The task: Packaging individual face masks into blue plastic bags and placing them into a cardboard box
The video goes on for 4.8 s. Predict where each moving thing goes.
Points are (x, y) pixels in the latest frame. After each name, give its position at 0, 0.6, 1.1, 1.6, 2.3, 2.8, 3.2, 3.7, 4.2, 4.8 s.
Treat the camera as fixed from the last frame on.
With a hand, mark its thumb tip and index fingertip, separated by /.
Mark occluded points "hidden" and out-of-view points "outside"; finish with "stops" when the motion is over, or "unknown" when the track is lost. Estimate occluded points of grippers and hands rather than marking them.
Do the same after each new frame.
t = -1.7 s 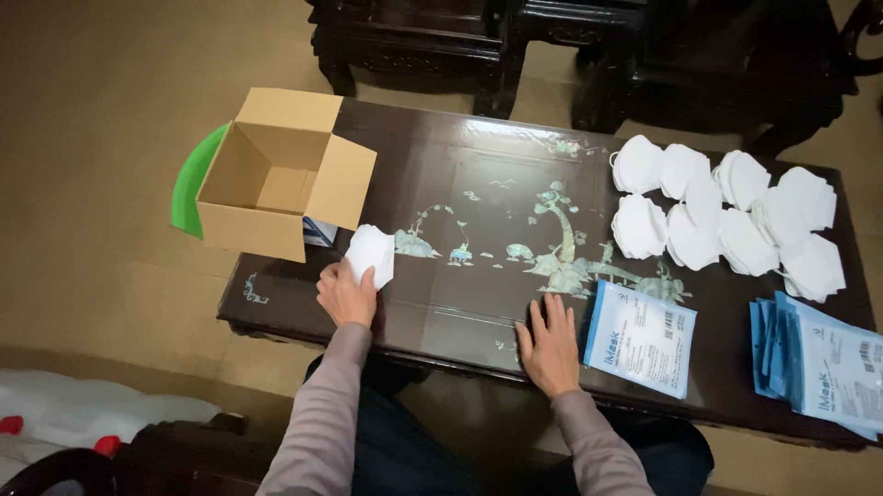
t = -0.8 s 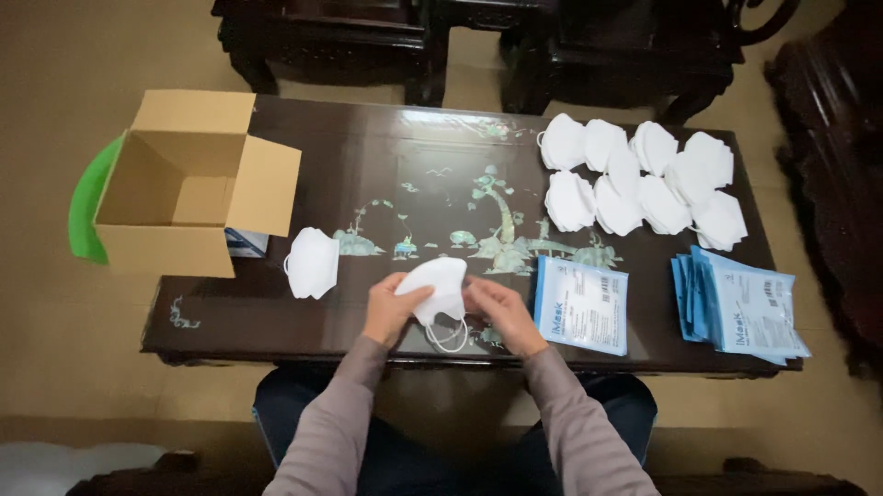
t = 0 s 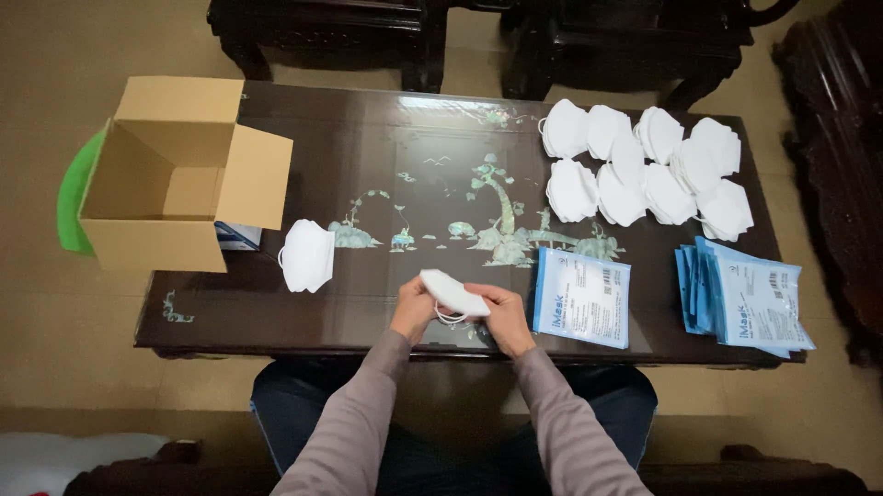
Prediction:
blue plastic mask bag: (582, 298) (582, 298) (583, 296) (545, 292) (528, 295) (502, 293) (498, 297) (496, 298) (544, 296) (580, 298)
white folded face mask: (454, 292) (447, 294) (458, 298) (486, 306) (486, 309) hidden hidden hidden hidden hidden
left hand: (444, 284)/(444, 277) (445, 286)/(444, 286) (457, 289)/(457, 294) (488, 301)/(487, 304) (486, 295)/(488, 303) (496, 283)/(498, 289) (487, 290)/(477, 288) (481, 291)/(474, 290) (432, 284)/(410, 262) (419, 281)/(403, 264)
right hand: (468, 296)/(464, 289) (539, 286)/(540, 278) (542, 296)/(554, 300) (523, 302)/(525, 303) (499, 310)/(504, 315) (478, 320)/(483, 320) (524, 289)/(527, 281) (485, 297)/(495, 275) (538, 295)/(544, 273) (463, 303)/(469, 278)

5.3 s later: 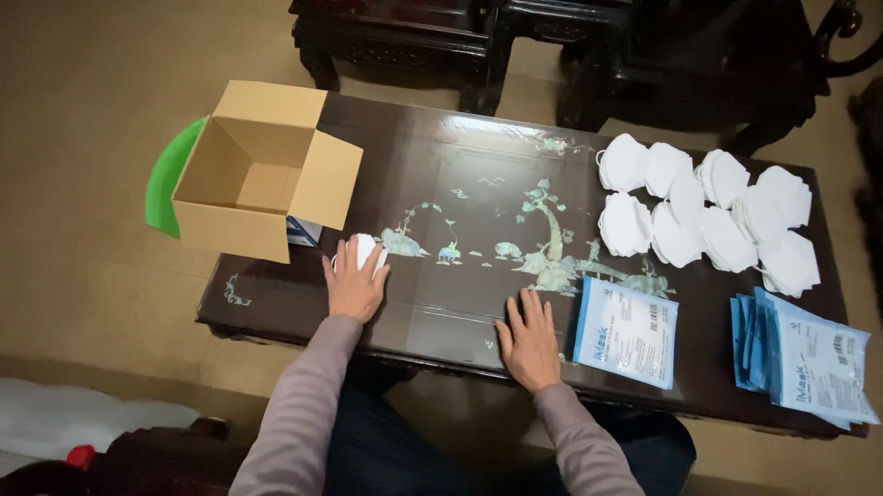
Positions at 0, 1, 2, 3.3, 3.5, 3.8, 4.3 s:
blue plastic mask bag: (625, 332) (625, 332) (625, 332) (628, 332) (629, 332) (611, 328) (594, 326)
white folded face mask: (362, 254) (356, 275) (513, 287) (512, 317) (532, 320) (550, 324) (551, 334)
left hand: (388, 267)/(380, 247) (359, 283)/(331, 279) (499, 300)/(494, 295) (521, 309)/(514, 313) (536, 313)/(533, 317) (555, 321)/(552, 323) (557, 324)/(557, 331)
right hand: (497, 324)/(509, 301) (498, 323)/(509, 301) (511, 302)/(510, 307) (578, 329)/(608, 321) (587, 329)/(595, 331) (579, 337)/(582, 337) (564, 337)/(569, 340)

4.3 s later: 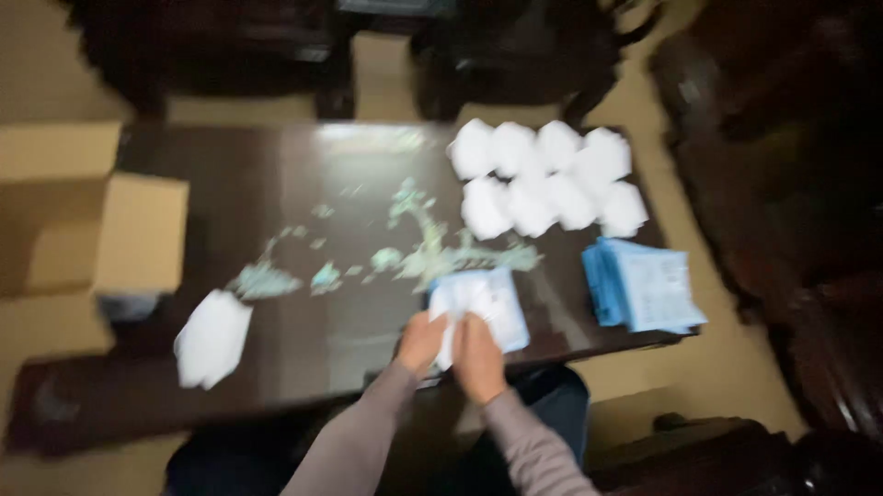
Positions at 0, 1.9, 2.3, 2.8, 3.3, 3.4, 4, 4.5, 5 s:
blue plastic mask bag: (479, 310) (435, 314) (468, 307) (517, 297) stops
white folded face mask: (212, 338) (212, 338) (212, 338) (212, 338) (220, 330) (221, 328) (222, 328) (367, 317) (396, 291)
left hand: (448, 316)/(451, 322) (403, 315)/(387, 294) (383, 320)/(374, 295) (376, 315)/(363, 298) (229, 338)/(190, 339) (230, 337)/(187, 339) (232, 336)/(201, 345) (363, 316)/(347, 293) (385, 308)/(382, 303)
right hand: (456, 328)/(462, 328) (421, 325)/(437, 299) (455, 314)/(469, 288) (458, 306)/(463, 282) (400, 328)/(409, 301) (400, 328)/(409, 302) (401, 328)/(410, 302) (394, 318)/(392, 311) (398, 311)/(402, 314)

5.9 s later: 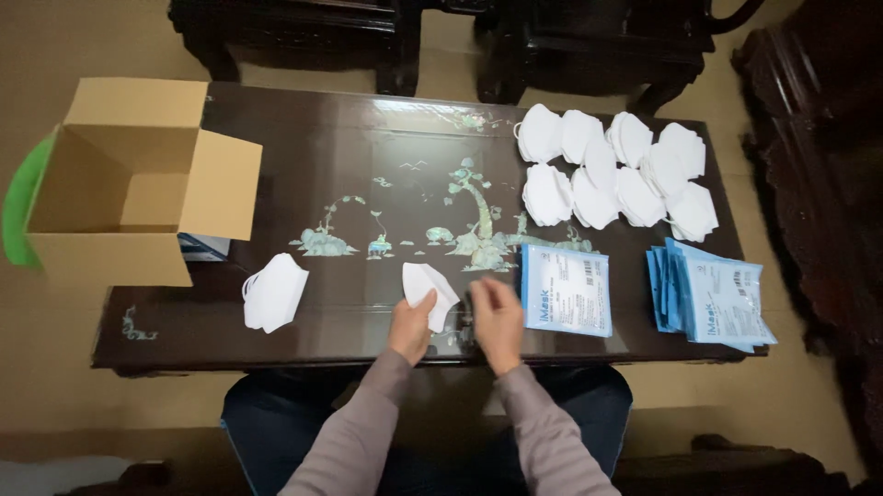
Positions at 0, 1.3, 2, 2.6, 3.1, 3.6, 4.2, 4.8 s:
blue plastic mask bag: (567, 289) (530, 290) (487, 290) (477, 299) (470, 297) (544, 286) (557, 289) (557, 289)
white folded face mask: (429, 293) (480, 304) hidden hidden hidden hidden hidden hidden
left hand: (441, 288)/(439, 293) (487, 304)/(483, 303) (482, 287)/(486, 288) (463, 287)/(459, 292) (456, 299)/(444, 270) (483, 325)/(490, 308) (463, 325)/(476, 316) (328, 435)/(356, 442)
right hand: (475, 287)/(483, 282) (509, 300)/(515, 300) (464, 321)/(472, 325) (498, 296)/(503, 289) (463, 298)/(477, 276) (540, 297)/(550, 273) (455, 311)/(460, 285) (450, 312)/(455, 290)

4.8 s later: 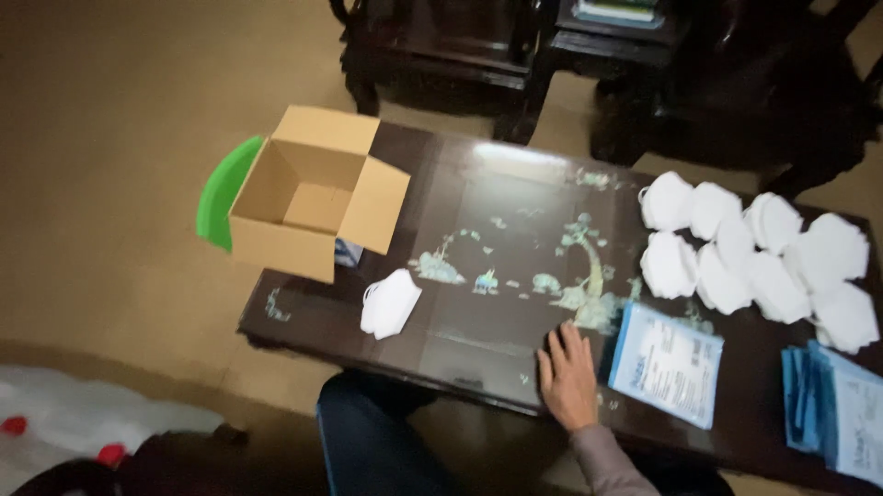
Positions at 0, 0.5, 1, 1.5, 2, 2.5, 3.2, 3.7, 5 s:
blue plastic mask bag: (665, 365) (665, 365) (665, 365) (665, 365) (665, 365) (665, 365) (661, 355) (621, 353) (577, 354)
white folded face mask: (390, 303) (389, 296) (390, 295) (501, 324) (536, 301) (515, 330) (520, 326) (562, 346) hidden
left hand: (480, 431)/(498, 447) (387, 313)/(364, 301) (387, 314)/(368, 307) (489, 312)/(482, 304) (521, 315)/(517, 309) (510, 311)/(520, 299) (525, 317)/(522, 317) (566, 337)/(565, 337) (574, 342)/(571, 342)
right hand: (541, 355)/(550, 335) (538, 351)/(547, 331) (537, 349)/(546, 330) (547, 324)/(534, 321) (534, 322)/(535, 323) (534, 330)/(538, 320) (606, 345)/(643, 339) (585, 368)/(589, 366) (613, 355)/(633, 345)

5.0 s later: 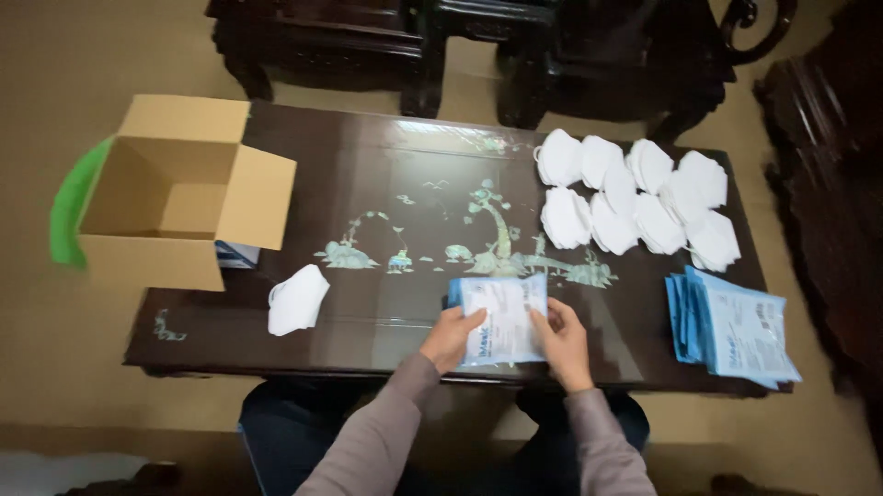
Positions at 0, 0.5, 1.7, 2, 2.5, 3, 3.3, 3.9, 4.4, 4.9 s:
blue plastic mask bag: (499, 320) (490, 314) (570, 307) stops
white folded face mask: (297, 299) (297, 299) (297, 299) (297, 299) (298, 298) (321, 307) (403, 314) (445, 284) (439, 307) (436, 301)
left hand: (494, 310)/(492, 310) (476, 305)/(471, 309) (413, 297)/(403, 281) (302, 300)/(271, 292) (306, 306)/(274, 299) (312, 311)/(306, 306) (385, 305)/(379, 297) (435, 302)/(434, 297) (419, 283)/(434, 281) (443, 299)/(445, 299)
right hand: (531, 314)/(548, 301) (518, 314)/(537, 297) (548, 312)/(557, 292) (455, 324)/(461, 298) (451, 326)/(458, 301) (452, 326)/(460, 301) (460, 310)/(454, 292) (456, 304)/(455, 301) (457, 303)/(460, 301) (469, 304)/(476, 299)

